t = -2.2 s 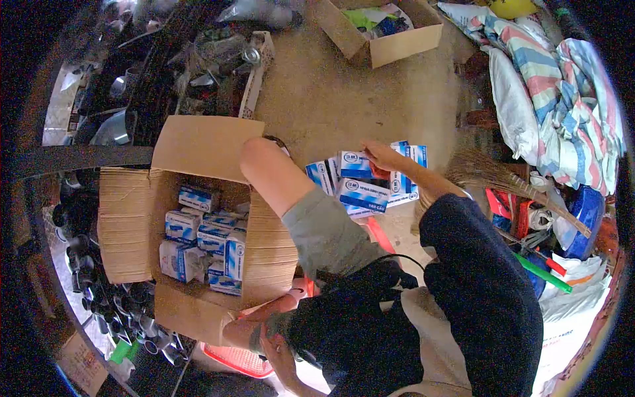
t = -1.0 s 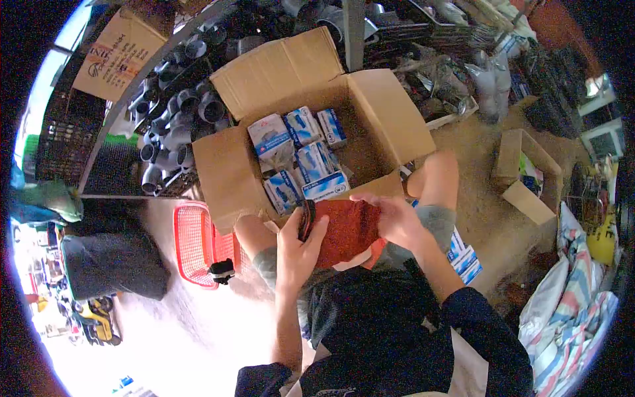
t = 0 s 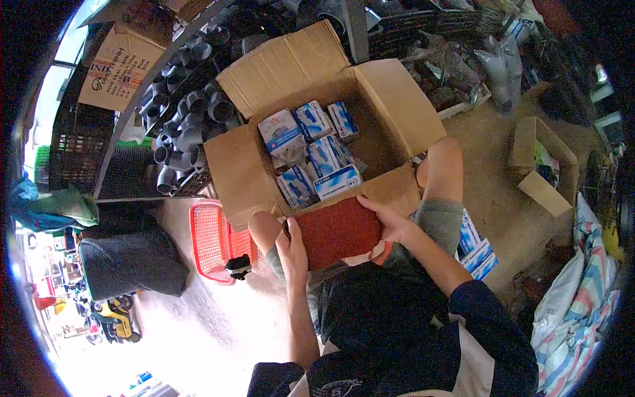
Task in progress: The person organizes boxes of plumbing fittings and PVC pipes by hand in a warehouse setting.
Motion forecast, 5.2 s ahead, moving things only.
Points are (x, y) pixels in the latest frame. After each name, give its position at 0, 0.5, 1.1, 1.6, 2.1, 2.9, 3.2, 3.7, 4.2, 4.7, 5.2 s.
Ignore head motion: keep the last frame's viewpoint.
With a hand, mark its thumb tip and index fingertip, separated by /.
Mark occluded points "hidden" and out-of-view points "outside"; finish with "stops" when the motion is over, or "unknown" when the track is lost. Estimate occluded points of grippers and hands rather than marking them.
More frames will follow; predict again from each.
red cleaning cloth: (337, 231) (350, 212) (350, 218) (400, 165) (403, 171) (407, 173) (406, 176) (391, 165) (284, 249) (287, 253) (383, 193)
blue and white ball valve box: (342, 120) (342, 120) (342, 120) (342, 120) (342, 120) (342, 119) (354, 117) (291, 177) (288, 269) (290, 265) (318, 253)
left hand: (291, 220)/(297, 222) (351, 221)/(340, 213) (331, 204)/(335, 201) (343, 192)/(338, 164) (353, 151)/(343, 139) (353, 122)/(330, 109) (358, 117)/(338, 106) (263, 201)/(274, 175) (250, 274)/(268, 249) (252, 269)/(275, 244) (239, 293)/(252, 224)
right hand: (358, 198)/(345, 209) (362, 190)/(343, 198) (352, 202)/(341, 210) (405, 158)/(405, 155) (409, 161)/(412, 163) (409, 169)/(407, 170) (407, 173)/(406, 174) (401, 154)/(388, 154) (287, 282)/(260, 243) (295, 287)/(256, 249) (367, 214)/(341, 204)

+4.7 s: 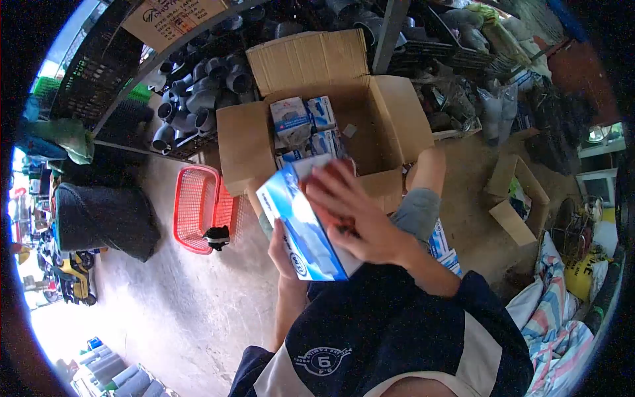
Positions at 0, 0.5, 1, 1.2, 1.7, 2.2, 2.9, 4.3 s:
red cleaning cloth: (330, 198) (401, 172) hidden hidden hidden hidden hidden (360, 198)
blue and white ball valve box: (310, 220) (354, 202) (439, 198) (424, 200) (415, 198) (409, 193) (396, 191) (327, 240)
left hand: (273, 219)/(295, 202) (300, 217)/(298, 173) (362, 225)/(361, 225) (359, 230)/(360, 227) (339, 245)/(339, 237) (304, 273)/(304, 266) (310, 327)/(312, 320) (297, 237)/(311, 223)
right hand: (327, 230)/(307, 190) (389, 183)/(364, 176) (454, 192)/(438, 181) (453, 198)/(439, 188) (448, 193)/(428, 184) (439, 186)/(421, 180) (428, 175)/(407, 178) (350, 226)/(339, 174)

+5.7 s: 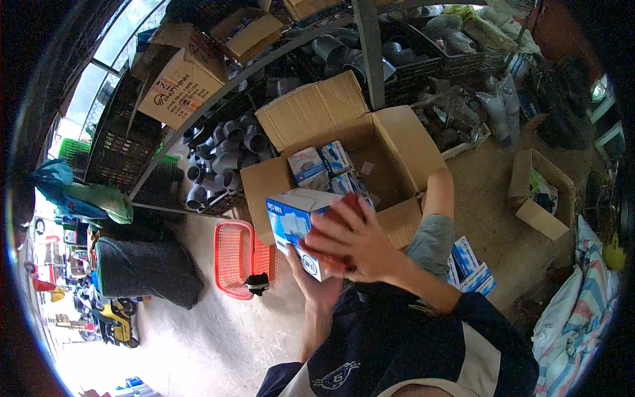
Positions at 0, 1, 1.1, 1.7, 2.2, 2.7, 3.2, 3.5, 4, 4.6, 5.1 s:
red cleaning cloth: (337, 233) (391, 229) (380, 233) (353, 206) (344, 232) (340, 253) (345, 249) (342, 222) (363, 193) (365, 245) (347, 269)
blue and white ball valve box: (310, 228) (350, 240) (338, 246) (331, 266) (323, 248) (301, 237) (294, 245) (331, 271) (348, 263) (323, 247) (319, 241)
left hand: (286, 250)/(309, 224) (313, 242)/(309, 223) (307, 246)/(309, 226) (288, 275)/(301, 238) (294, 255)/(306, 227) (263, 251)/(282, 222) (259, 269)/(266, 237) (296, 269)/(300, 239) (304, 276)/(305, 245) (288, 251)/(308, 229) (291, 248)/(307, 224)
right hand: (325, 268)/(306, 240) (386, 236)/(370, 207) (374, 245)/(365, 211) (347, 225)/(339, 186) (323, 284)/(297, 254) (332, 286)/(307, 262) (342, 268)/(329, 229) (335, 247)/(320, 195) (370, 192)/(348, 184) (341, 279)/(318, 246) (336, 317)/(298, 299)

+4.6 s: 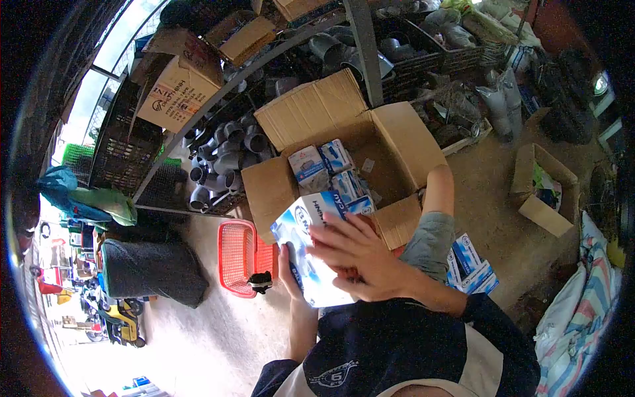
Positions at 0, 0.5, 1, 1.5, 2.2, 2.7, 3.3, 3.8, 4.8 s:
red cleaning cloth: (355, 248) (336, 273) (334, 258) (352, 228) (329, 216) (338, 249) (347, 264) (342, 263) (349, 254)
blue and white ball valve box: (317, 248) (313, 242) (288, 240) (317, 257) (330, 278) (325, 262) (297, 238) (299, 249) (325, 252)
left hand: (282, 252)/(302, 230) (286, 250)/(302, 225) (252, 258)/(268, 227) (266, 268)/(282, 238) (284, 277)/(306, 254) (286, 256)/(310, 233) (262, 253)/(280, 227) (260, 259)/(277, 231) (282, 233)/(288, 206)
right hand: (332, 282)/(307, 249) (326, 320)/(287, 301) (328, 292)/(305, 264) (343, 226)/(319, 224) (318, 233)/(303, 196) (316, 276)/(290, 235) (325, 301)/(298, 268) (332, 280)/(312, 243) (339, 269)/(317, 238)

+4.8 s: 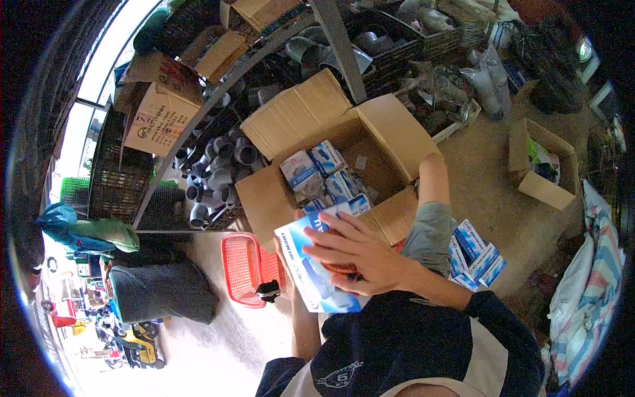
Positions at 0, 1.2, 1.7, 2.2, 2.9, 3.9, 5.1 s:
red cleaning cloth: (339, 261) (329, 287) (333, 279) (346, 255) (336, 266) (307, 234) (323, 268)
blue and white ball valve box: (319, 260) (299, 254) (291, 255) (303, 264) (330, 273) (351, 265) (325, 252)
left hand: (272, 247)/(278, 217) (266, 256)/(277, 227) (258, 261)/(271, 233) (284, 266)/(298, 236) (279, 263)/(297, 236) (295, 256)/(316, 227) (290, 269)/(301, 234)
right hand: (332, 277)/(305, 249) (334, 306)/(294, 286) (334, 296)/(297, 276) (331, 250)/(319, 228) (310, 297)/(284, 256) (302, 260)/(270, 234) (320, 305)/(288, 291)

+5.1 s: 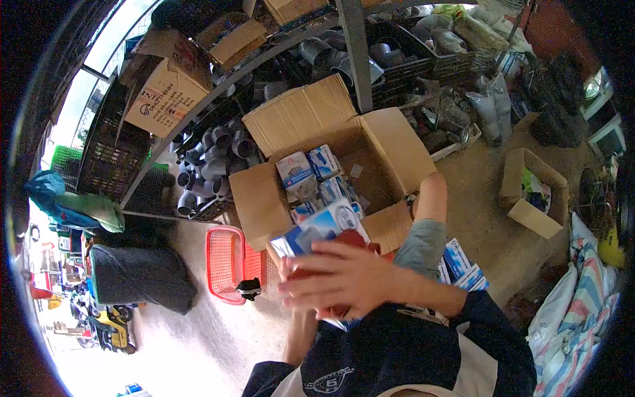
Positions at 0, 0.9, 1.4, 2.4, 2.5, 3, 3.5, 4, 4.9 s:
red cleaning cloth: (327, 273) (360, 206) (380, 267) (451, 267) (471, 258) (485, 216) (448, 223) (468, 202) (352, 210)
blue and white ball valve box: (322, 256) (339, 270) (314, 279) (402, 240) (426, 241) (479, 199) (438, 215) (448, 223) hidden
left hand: (287, 270)/(299, 236) (295, 279)/(296, 228) (245, 264)/(243, 230) (373, 234)/(346, 207) (398, 234)/(374, 207) (329, 262)/(317, 251) (317, 274)/(312, 272) (314, 276)/(314, 272) (307, 291)/(308, 284)
right hand: (320, 309)/(290, 293) (348, 209)/(343, 172) (369, 232)/(342, 231) (439, 270)/(446, 225) (466, 263)/(459, 226) (477, 217)/(490, 199) (445, 230)/(447, 211) (469, 196)/(466, 196) (354, 204)/(351, 202)

